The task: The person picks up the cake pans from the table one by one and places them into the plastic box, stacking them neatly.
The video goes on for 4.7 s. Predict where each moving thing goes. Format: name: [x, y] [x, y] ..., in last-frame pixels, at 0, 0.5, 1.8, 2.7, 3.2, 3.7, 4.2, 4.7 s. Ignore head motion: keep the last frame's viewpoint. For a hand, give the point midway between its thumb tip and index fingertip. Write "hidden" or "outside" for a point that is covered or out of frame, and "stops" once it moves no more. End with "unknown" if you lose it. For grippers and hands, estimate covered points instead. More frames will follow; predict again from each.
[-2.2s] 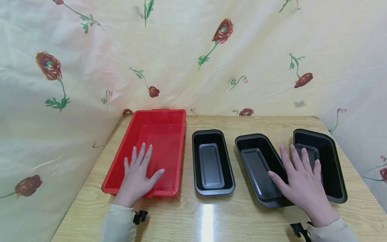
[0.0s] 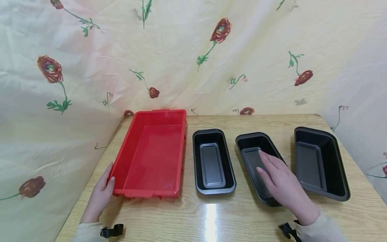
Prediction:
black rectangular cake pan: [213, 161] [213, 161] [213, 161] [212, 160] [212, 159] [214, 152] [212, 145] [207, 142]
right hand: [264, 160] [252, 162] [238, 171] [238, 170] [238, 169] [241, 164] [240, 157] [236, 154]

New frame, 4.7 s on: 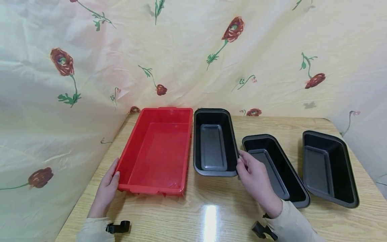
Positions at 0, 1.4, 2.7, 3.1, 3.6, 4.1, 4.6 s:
black rectangular cake pan: [215, 142] [191, 138] [173, 136] [168, 138] [163, 139] [161, 140] [161, 143]
right hand: [244, 155] [219, 148] [198, 144] [193, 145] [188, 146] [184, 148] [183, 150]

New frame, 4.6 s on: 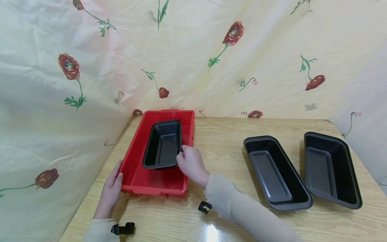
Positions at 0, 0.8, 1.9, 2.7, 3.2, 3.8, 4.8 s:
right hand: [185, 151] [182, 154] [180, 157] [177, 159] [184, 158] [207, 159] [251, 161]

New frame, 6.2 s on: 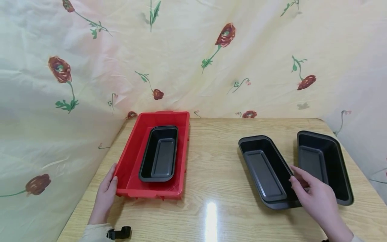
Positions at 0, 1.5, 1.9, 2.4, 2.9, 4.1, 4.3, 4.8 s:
black rectangular cake pan: [270, 171] [270, 171] [270, 171] [268, 171] [268, 171] [266, 169] [265, 169] [263, 166]
right hand: [296, 172] [309, 184] [308, 185] [305, 183] [302, 181] [299, 183] [297, 182] [295, 180]

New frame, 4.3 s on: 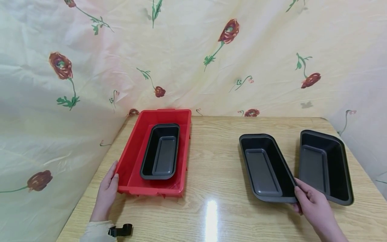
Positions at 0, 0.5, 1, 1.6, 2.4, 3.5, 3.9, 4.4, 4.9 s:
black rectangular cake pan: [267, 168] [265, 165] [261, 160] [252, 155] [241, 148] [227, 143] [223, 143] [219, 141] [215, 140]
right hand: [300, 182] [298, 180] [293, 174] [283, 168] [272, 159] [256, 155] [252, 153] [249, 151] [244, 151]

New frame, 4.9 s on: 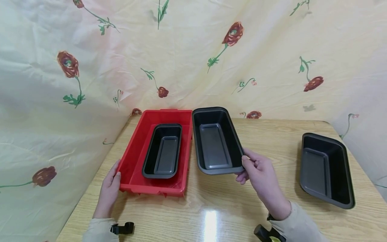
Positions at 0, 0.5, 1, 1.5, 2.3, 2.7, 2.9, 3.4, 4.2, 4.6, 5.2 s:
black rectangular cake pan: [217, 141] [209, 141] [202, 141] [192, 142] [179, 144] [173, 145] [170, 144] [167, 144] [165, 147] stops
right hand: [246, 152] [238, 153] [229, 152] [219, 153] [203, 154] [196, 152] [192, 151] [188, 150] [183, 152] [181, 155] [180, 156]

